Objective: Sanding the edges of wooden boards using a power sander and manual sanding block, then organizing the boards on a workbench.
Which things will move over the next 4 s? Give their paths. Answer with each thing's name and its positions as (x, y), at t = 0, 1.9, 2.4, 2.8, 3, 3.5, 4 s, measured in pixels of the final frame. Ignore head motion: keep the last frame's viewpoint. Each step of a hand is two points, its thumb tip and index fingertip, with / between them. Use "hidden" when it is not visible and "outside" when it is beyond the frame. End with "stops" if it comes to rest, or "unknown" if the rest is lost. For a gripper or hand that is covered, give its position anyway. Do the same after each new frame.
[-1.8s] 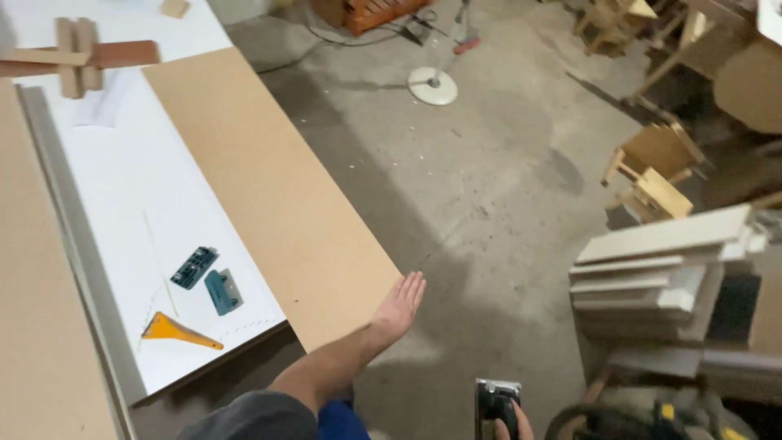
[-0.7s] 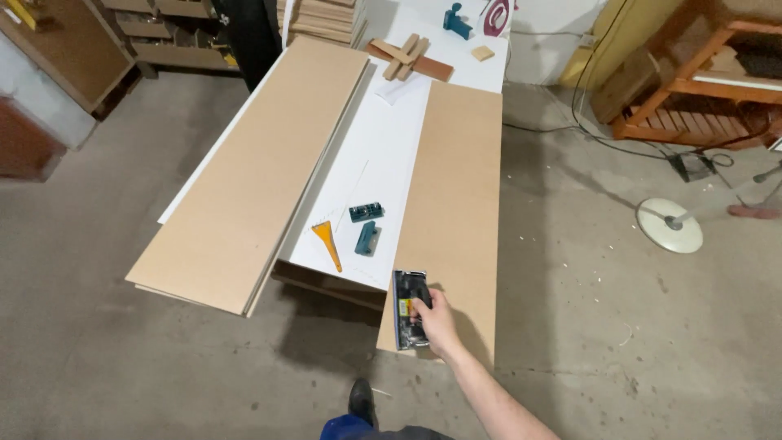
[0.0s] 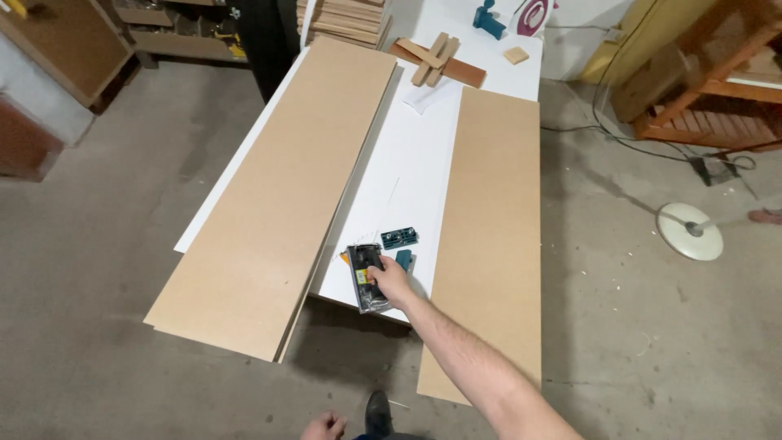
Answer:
long wooden board: (491, 232) (491, 232) (491, 232) (491, 232) (499, 230) (507, 217) (511, 224)

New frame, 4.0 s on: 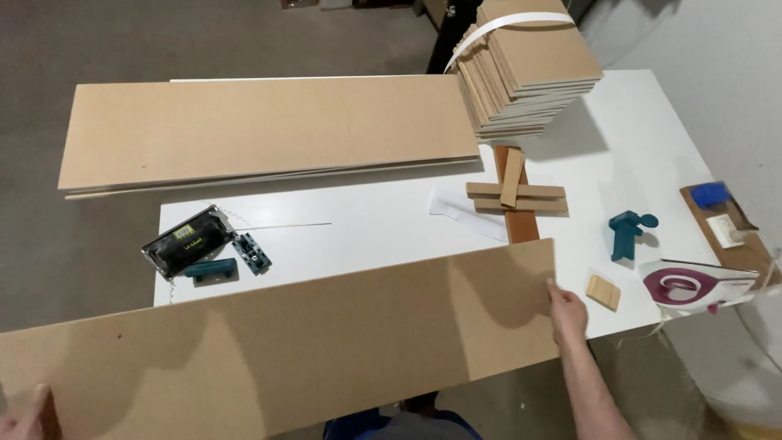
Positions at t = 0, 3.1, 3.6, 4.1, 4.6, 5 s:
long wooden board: (287, 354) (365, 309) (348, 326) (369, 311) (418, 313) (483, 308)
left hand: (52, 382)/(60, 399) (86, 349)/(97, 344) unknown
right hand: (553, 280)/(552, 297) (603, 250)/(607, 251) (594, 260)/(598, 265) (598, 263)/(608, 264) (592, 264)/(586, 266) (547, 251)/(548, 245)

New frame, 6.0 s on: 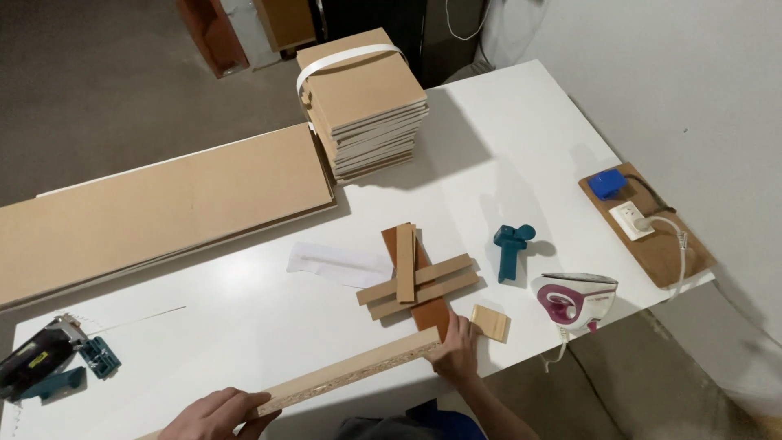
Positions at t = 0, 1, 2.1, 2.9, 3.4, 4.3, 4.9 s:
long wooden board: (232, 412) (217, 416) (225, 387) (261, 355) (253, 364) (247, 352) (255, 341)
cross-shaped wooden stand: (417, 287) (388, 286) (423, 306) (423, 306) (422, 305) (415, 296) (419, 294)
tan sandpaper strip: (406, 263) (406, 263) (423, 257) (529, 363) hidden hidden hidden
left hand: (274, 410)/(267, 398) (300, 390)/(291, 386) (290, 344)/(275, 356) (346, 307)/(352, 313) (360, 305)/(364, 311) (357, 292)/(357, 296) (359, 288)/(355, 290)
right hand: (427, 352)/(451, 311) (403, 342)/(423, 308) (415, 255)/(422, 257) (514, 356)/(516, 350) (432, 315)/(428, 317) (416, 293)/(413, 294) (478, 327)/(479, 303)

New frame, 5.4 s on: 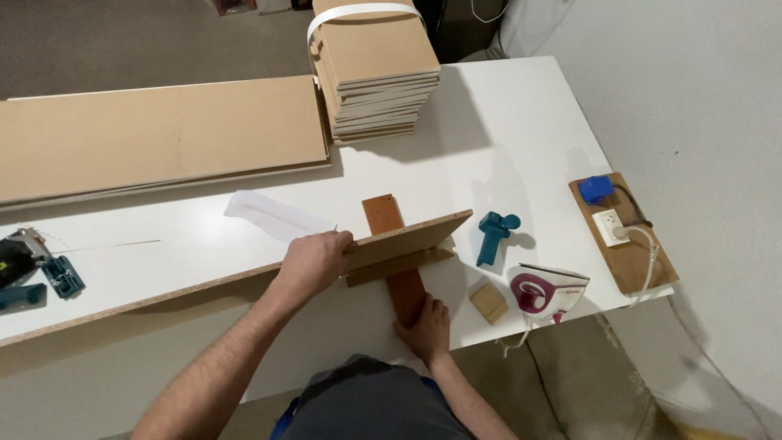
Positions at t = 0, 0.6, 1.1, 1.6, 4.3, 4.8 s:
long wooden board: (232, 288) (232, 317) (257, 309) (272, 311) hidden hidden
cross-shaped wooden stand: (400, 265) (417, 285) (424, 286) (405, 275) hidden hidden
thin white edge banding strip: hidden hidden hidden hidden (123, 357) (135, 370)
left hand: (341, 257)/(342, 254) (349, 287)/(332, 278) (354, 283)/(339, 283) (348, 335)/(333, 345) (101, 373)/(99, 377) (111, 389)/(113, 387)
right hand: (394, 324)/(428, 295) (414, 350)/(447, 317) (421, 348)/(456, 318) (393, 328)/(391, 335) unknown

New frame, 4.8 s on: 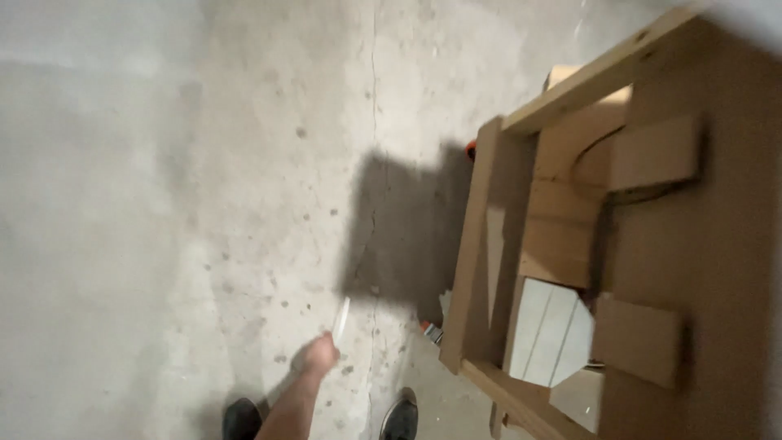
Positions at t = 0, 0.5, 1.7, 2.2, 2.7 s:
thin white edge banding strip: (341, 320) (424, 381) outside stops
left hand: (335, 350)/(332, 345) (401, 429)/(408, 412) unknown

